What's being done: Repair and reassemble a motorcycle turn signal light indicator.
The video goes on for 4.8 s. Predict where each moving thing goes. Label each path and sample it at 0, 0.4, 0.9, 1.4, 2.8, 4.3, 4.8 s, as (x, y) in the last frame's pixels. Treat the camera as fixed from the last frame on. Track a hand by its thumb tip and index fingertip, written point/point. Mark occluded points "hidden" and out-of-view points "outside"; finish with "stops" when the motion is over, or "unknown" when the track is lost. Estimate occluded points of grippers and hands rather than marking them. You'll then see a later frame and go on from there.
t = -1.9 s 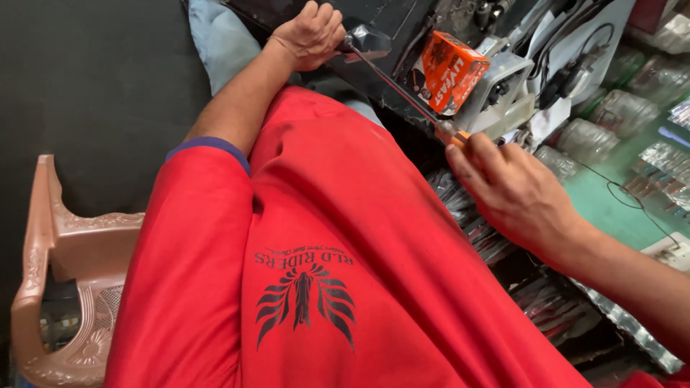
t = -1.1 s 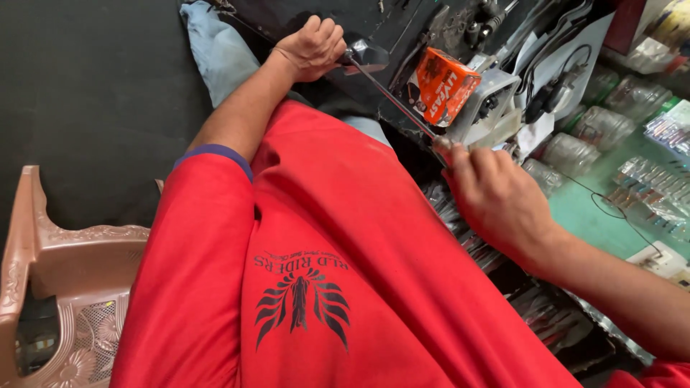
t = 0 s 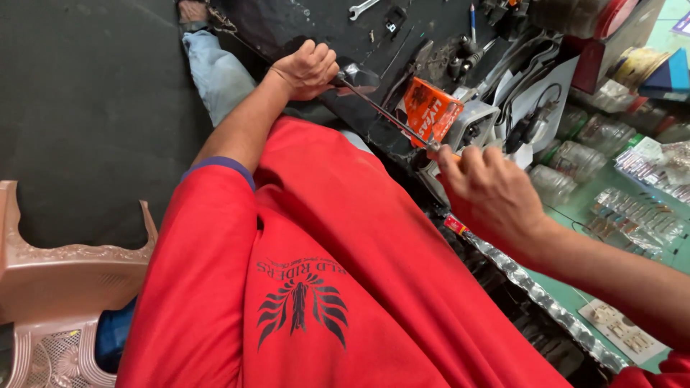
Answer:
long screwdriver with orange handle: (403, 127) (403, 126) (398, 126) (399, 129) (422, 110) (331, 24) (331, 24)
turn signal with black stem and wires: (354, 78) (353, 78) (353, 73) (353, 73) (336, 53) outside (402, 40)
left hand: (331, 84)/(320, 69) (329, 85)/(319, 68) (329, 82)/(318, 64) (328, 84)/(318, 64) (316, 70)/(311, 49) (383, 50)/(375, 51) (392, 68)/(383, 80)
right hand: (438, 185)/(447, 150) (454, 158)/(450, 161) (445, 181)/(449, 153) (441, 167)/(454, 150) (493, 169)/(507, 149) (374, 118)/(383, 94) (418, 128)/(421, 122)

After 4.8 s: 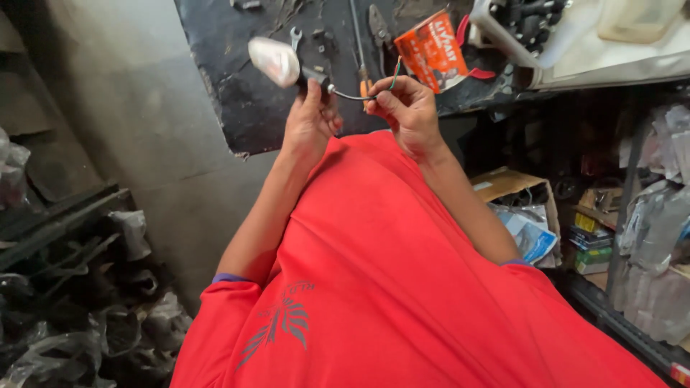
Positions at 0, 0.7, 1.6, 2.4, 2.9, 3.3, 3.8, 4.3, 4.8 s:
turn signal with black stem and wires: (282, 65) (436, 67) (466, 55) (470, 65) (466, 68) (466, 70) (455, 64) (459, 52) (474, 45)
orange battery box: (432, 52) (432, 52) (432, 52) (432, 52) (432, 52) (432, 52) (432, 52) (520, 17) (551, 13)
left hand: (310, 81)/(323, 89) (434, 65)/(426, 73) (464, 35)/(463, 35) (463, 39)/(466, 42) (457, 35)/(461, 23) (468, 53)/(473, 24) (468, 45)/(469, 34) (494, 19)/(484, 15) (515, 12)/(516, 2)
right hand: (383, 95)/(380, 87) (460, 57)/(459, 51) (480, 41)/(474, 31) (494, 21)/(490, 26) (503, 25)/(489, 23) (494, 74)/(493, 69) (497, 76)/(497, 74) (513, 61)/(506, 63) (496, 60)/(498, 57)

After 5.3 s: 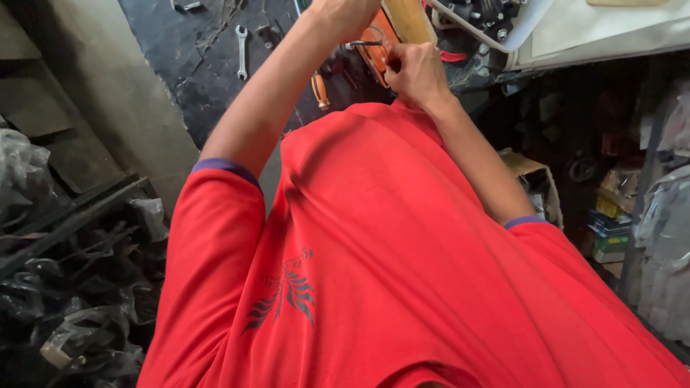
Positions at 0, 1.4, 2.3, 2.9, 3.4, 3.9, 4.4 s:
turn signal with black stem and wires: (336, 56) (323, 21) (327, 42) (328, 49) (327, 43) (328, 47) (325, 42)
orange battery box: (388, 38) (361, 10) stops
left hand: (362, 13)/(361, 11) (370, 21)/(362, 12) (364, 48)/(358, 40) (366, 51)/(372, 42) (359, 31)/(358, 35) (360, 43)/(358, 31) (363, 41)/(362, 31)
right hand: (387, 61)/(388, 58) (373, 52)/(380, 47) (374, 78)/(382, 71) (378, 76)/(386, 73) (378, 78)/(387, 72) (380, 80)/(389, 74) (379, 79)/(389, 68)

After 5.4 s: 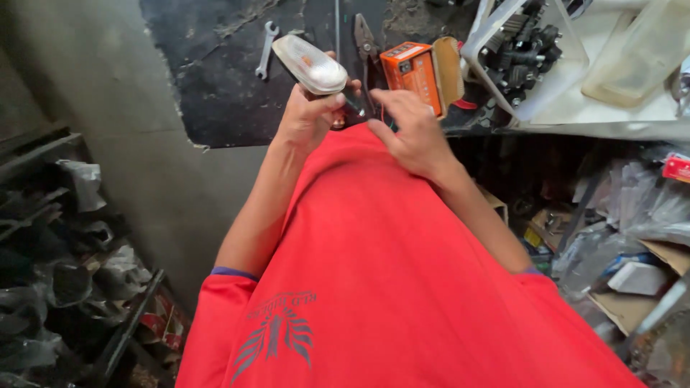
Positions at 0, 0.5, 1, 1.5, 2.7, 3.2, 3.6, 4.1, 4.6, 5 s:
turn signal with black stem and wires: (315, 69) (205, 64) (193, 28) hidden (236, 40) (241, 48) (234, 44) (233, 29) (228, 22) (217, 20)
small round metal-capped bush: (351, 1) (351, 1) (351, 1) (351, 1) (351, 1) (351, 1) (351, 1) (351, 1) (351, 1) (325, 21)
left hand: (341, 101)/(333, 55) (212, 118)/(198, 53) (143, 62)/(165, 37) unknown
right hand: (375, 123)/(375, 99) (287, 141)/(286, 148) (277, 141)/(274, 146) (281, 124)/(281, 129) unknown

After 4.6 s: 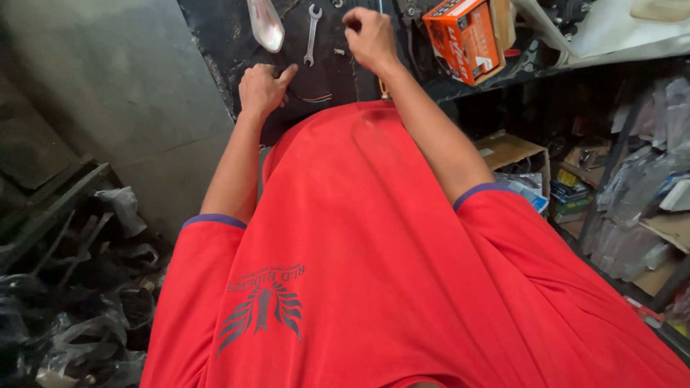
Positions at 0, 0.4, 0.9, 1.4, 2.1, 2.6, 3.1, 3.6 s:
turn signal with black stem and wires: (267, 28) (254, 29) (278, 17) (277, 21) (289, 12) stops
small round metal-capped bush: (337, 3) (350, 16) (367, 32) (385, 32) hidden hidden hidden hidden
left hand: (295, 67)/(282, 90) (291, 76)/(281, 82) (298, 76)/(283, 75) (301, 86)/(283, 80) (336, 105)/(313, 95) (370, 109)/(348, 97) (368, 101)/(347, 100) (377, 80)/(359, 73)
right hand: (349, 27)/(346, 17) outside (366, 32)/(368, 19) (383, 33)/(382, 22) (410, 67)/(403, 42) (505, 23)/(497, 13) unknown

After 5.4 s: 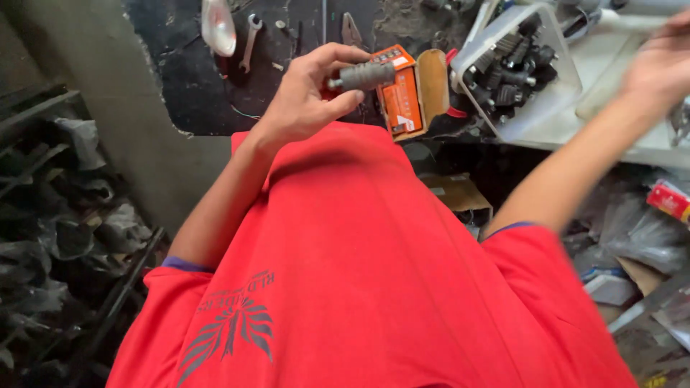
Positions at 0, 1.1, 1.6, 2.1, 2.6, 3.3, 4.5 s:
ribbed rubber indicator stalk: (362, 77) (282, 153) (266, 165) (220, 189) (211, 201) (206, 212) (212, 186)
turn signal with worn dusty stem: hidden (331, 134) (302, 152) (281, 174) (284, 191) (280, 189) (278, 190)
left hand: (359, 98)/(366, 59) (289, 166)/(290, 139) (262, 172)/(273, 159) (209, 188)/(244, 172) (209, 201)/(219, 196) (189, 218)/(225, 189) (180, 183)/(229, 164)

